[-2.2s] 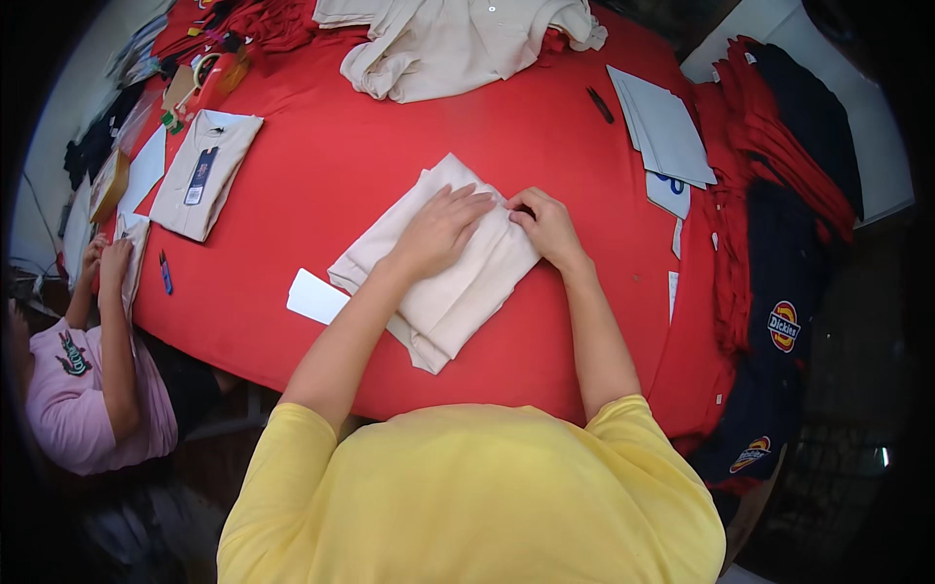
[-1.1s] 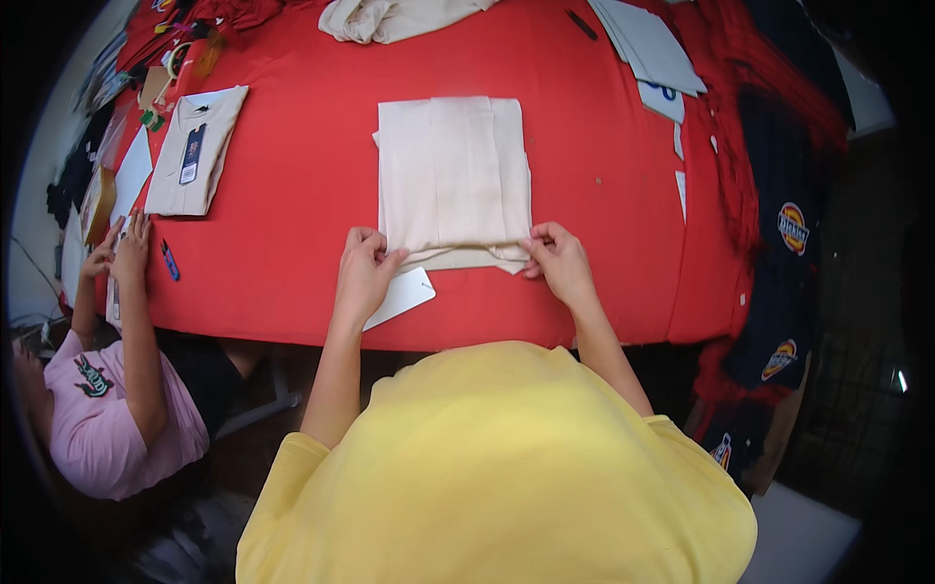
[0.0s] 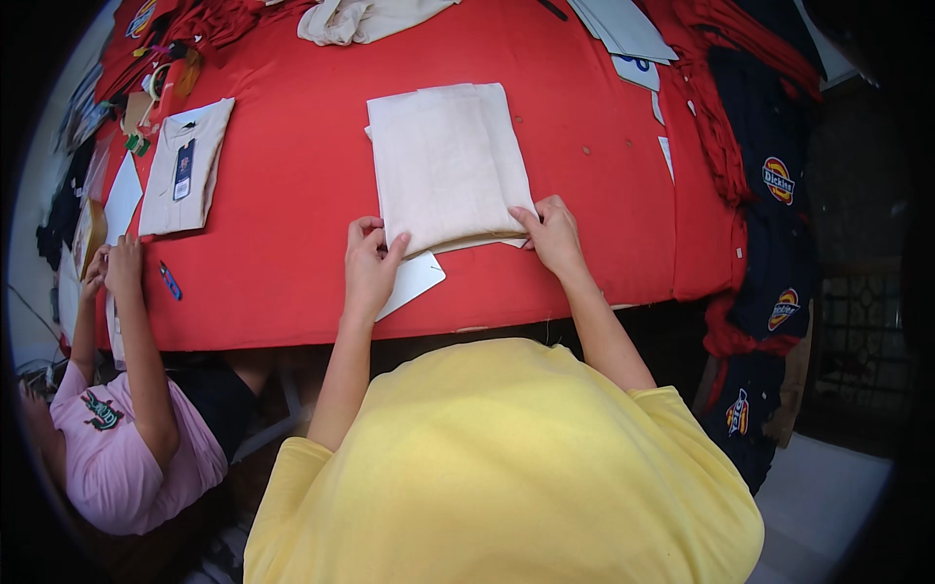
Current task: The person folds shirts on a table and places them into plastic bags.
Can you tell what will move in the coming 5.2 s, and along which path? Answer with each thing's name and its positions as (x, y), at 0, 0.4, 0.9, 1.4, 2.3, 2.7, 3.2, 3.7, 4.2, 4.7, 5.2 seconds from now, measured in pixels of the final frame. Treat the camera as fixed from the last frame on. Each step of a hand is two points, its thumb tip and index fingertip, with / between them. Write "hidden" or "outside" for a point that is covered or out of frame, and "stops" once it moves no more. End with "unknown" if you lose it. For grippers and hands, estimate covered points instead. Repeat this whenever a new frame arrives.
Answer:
folded beige shirt with hang tag: (449, 168) (445, 168) (458, 175) (439, 151) (440, 157) (442, 152) stops
left hand: (404, 235)/(393, 240) (396, 242)/(375, 242) (314, 202)/(332, 190) (369, 81)/(367, 77) (383, 90)/(373, 90) (386, 80)/(373, 81) (348, 94)/(344, 92) (296, 162)/(298, 155) (109, 193)/(100, 205) (107, 201)/(109, 182) (149, 241)/(152, 207)
right hand: (513, 209)/(529, 218) (514, 225)/(537, 213) (591, 176)/(569, 141) (497, 63)/(495, 75) (470, 83)/(484, 75) (459, 139)/(462, 128) (606, 381)/(604, 375) (421, 363)/(404, 365) (339, 280)/(336, 281) (331, 247)/(327, 250) (331, 251)/(331, 255)

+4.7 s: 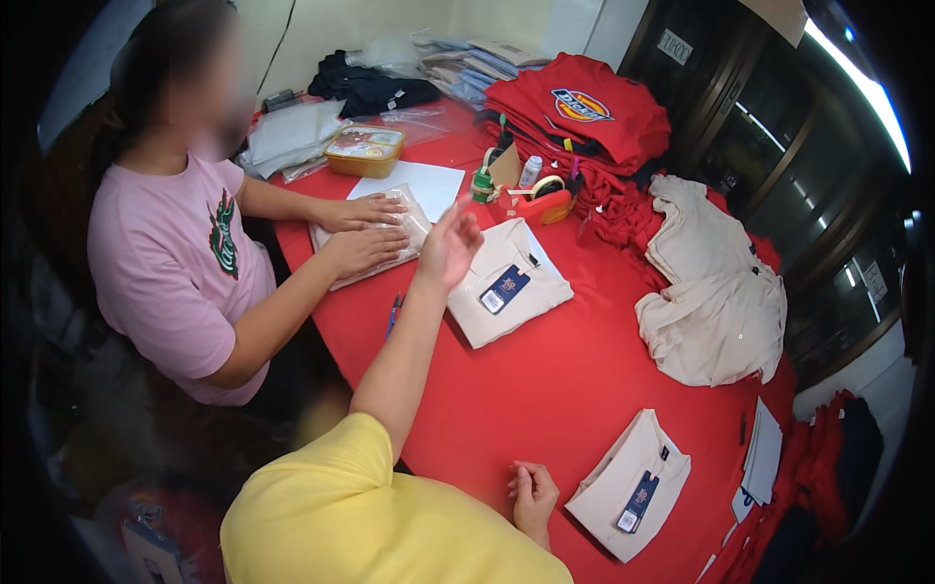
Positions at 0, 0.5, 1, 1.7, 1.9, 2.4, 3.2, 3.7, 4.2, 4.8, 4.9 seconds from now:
clear plastic bag: hidden hidden hidden hidden hidden hidden (423, 88) (485, 256) (551, 328) (550, 417) (537, 417)
left hand: (451, 207)/(464, 194) (431, 281)/(454, 260) (435, 282)/(461, 260) (441, 282)/(465, 261) (440, 282)/(464, 261) (408, 277)/(445, 251) (386, 259)/(405, 237) (434, 241)/(397, 214) (519, 363)/(541, 356) (360, 272)/(382, 263) (298, 260)/(324, 249)
right hand: (522, 470)/(516, 467) (518, 470)/(512, 470) (517, 469)/(512, 468) (517, 469)/(511, 468) (517, 469)/(511, 468) (515, 468)/(511, 465) (516, 466)/(511, 465) (516, 465)/(511, 464) (555, 435)/(549, 416) (578, 463)/(573, 458) (569, 467)/(564, 461)

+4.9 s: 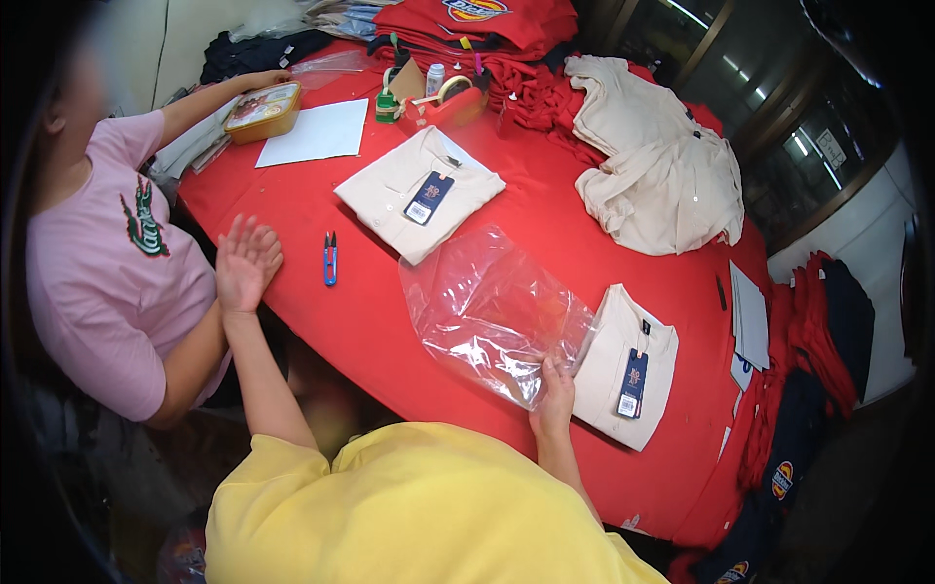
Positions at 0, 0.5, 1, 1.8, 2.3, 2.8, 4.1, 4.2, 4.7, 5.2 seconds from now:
clear plastic bag: (494, 315) (487, 336) (512, 360) (510, 377) (548, 376) (543, 367) (502, 292) (497, 292) (494, 286) (477, 279)
left hand: (220, 239)/(242, 218) (316, 243)/(337, 219) (518, 321)/(520, 314) (526, 346)/(534, 312) (510, 323)/(506, 320) (511, 325)/(558, 289) (456, 271)/(472, 264) (485, 276)/(493, 262) (513, 290)/(519, 263) (512, 287)/(519, 260)
right hand: (549, 363)/(542, 358) (535, 370)/(529, 363) (578, 376)/(590, 343) (563, 370)/(526, 358) (610, 372)/(596, 359) (612, 346)/(618, 330) (468, 381)/(472, 338) (485, 355)/(488, 322) (500, 351)/(501, 344) (502, 381)/(496, 377)

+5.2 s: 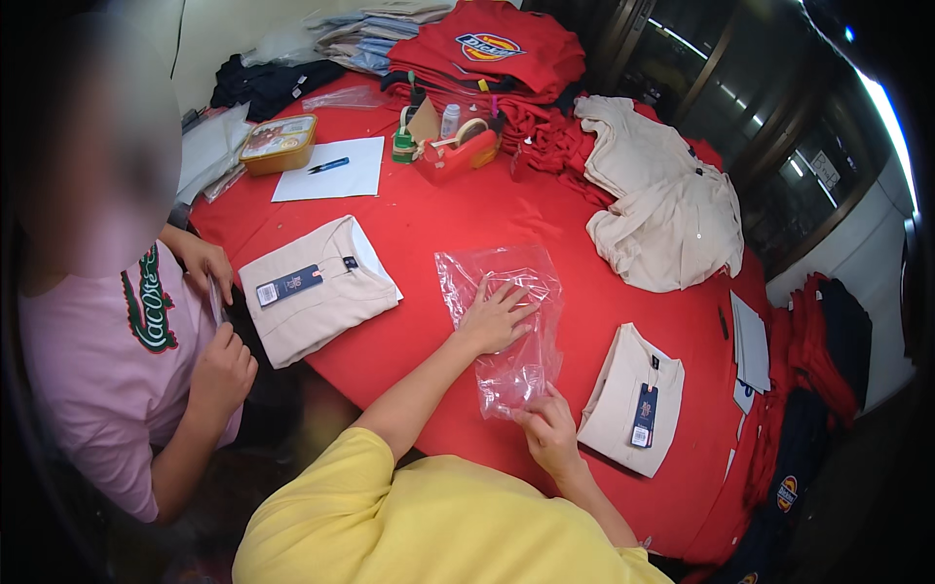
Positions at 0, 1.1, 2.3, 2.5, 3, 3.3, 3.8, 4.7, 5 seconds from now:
clear plastic bag: (504, 324) (488, 335) (489, 347) (506, 367) (579, 455) (585, 537) (581, 521) (584, 474) (578, 473)
left hand: (529, 329)/(536, 302) (517, 314)/(510, 294) (518, 328)/(524, 302) (526, 340)/(533, 316) (537, 500)/(550, 510) (539, 472)/(565, 497) (558, 491)/(562, 478) (570, 415)/(567, 413) (566, 418)/(558, 408)
right hand: (524, 419)/(519, 416) (512, 393)/(544, 377) (584, 390)/(580, 379) (608, 386)/(602, 385) (714, 455)/(704, 450) (679, 516)/(671, 519) (670, 494)/(663, 492) (646, 465)/(649, 457) (635, 468)/(640, 464)

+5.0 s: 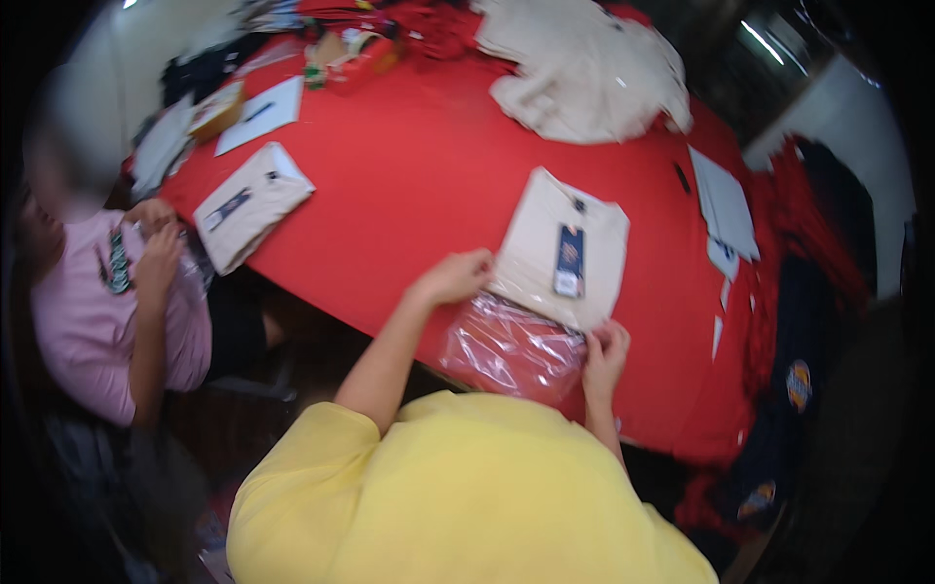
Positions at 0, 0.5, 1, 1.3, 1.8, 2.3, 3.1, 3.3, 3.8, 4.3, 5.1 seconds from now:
folded beige shirt with hang tag: (562, 253) (562, 253) (562, 253) (562, 253) (562, 253) (562, 253) (562, 253) (562, 253) (562, 253) (561, 256) (523, 239)
clear plastic bag: (519, 339) (518, 336) (516, 337) (519, 335) (520, 333) (523, 334) (545, 315) (547, 306) (549, 307) (545, 304) (504, 238)
left hand: (490, 276)/(483, 268) (510, 266)/(502, 256) (514, 267)/(511, 257) (514, 270)/(509, 260) (514, 264)/(511, 257) (504, 261)/(508, 253) (519, 227)/(522, 219) (525, 221)/(527, 214) (546, 236)/(546, 229) (538, 209)/(536, 205) (613, 261)/(589, 252)
right hand: (589, 333)/(594, 329) (601, 329)/(605, 330) (608, 326)/(613, 322) (610, 327)/(614, 322) (605, 325)/(608, 321) (610, 324)/(612, 321) (610, 271)/(610, 267) (611, 262)/(612, 262) (610, 254)/(611, 253) (603, 245)/(604, 243) (604, 282)/(597, 279)

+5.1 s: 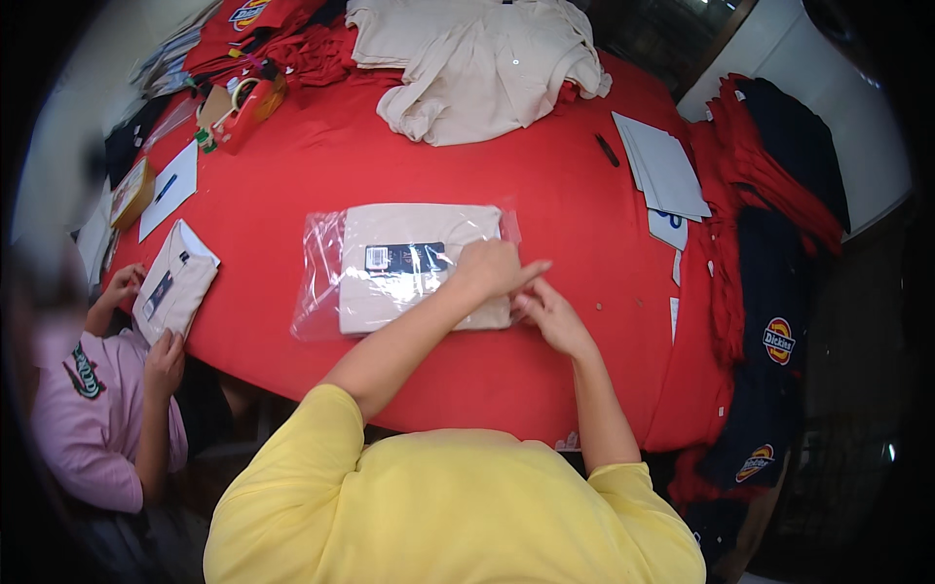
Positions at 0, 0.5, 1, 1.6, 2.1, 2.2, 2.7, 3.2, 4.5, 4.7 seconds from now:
folded beige shirt with hang tag: (424, 269) (398, 288) (386, 282) (411, 284) (455, 241) (452, 241) (444, 233) stops
clear plastic bag: (405, 272) (411, 285) (416, 305) (438, 302) (465, 264) (466, 268) (456, 265) stops
left hand: (530, 267)/(503, 262) (522, 350)/(539, 312) (469, 302)/(455, 264) (480, 305)/(465, 264) (430, 312)/(401, 277) (423, 324)/(411, 290) (424, 327)/(429, 314) (431, 320)/(436, 308) (286, 277)/(289, 232) (398, 351)/(409, 316)
right hand: (522, 294)/(516, 289) (479, 299)/(468, 296) (456, 329)/(447, 321) (471, 332)/(481, 288) (478, 316)/(447, 303) (466, 316)/(443, 300) (445, 346)/(434, 304) (441, 232)/(439, 198) (434, 232)/(443, 191) (412, 205)/(417, 168)

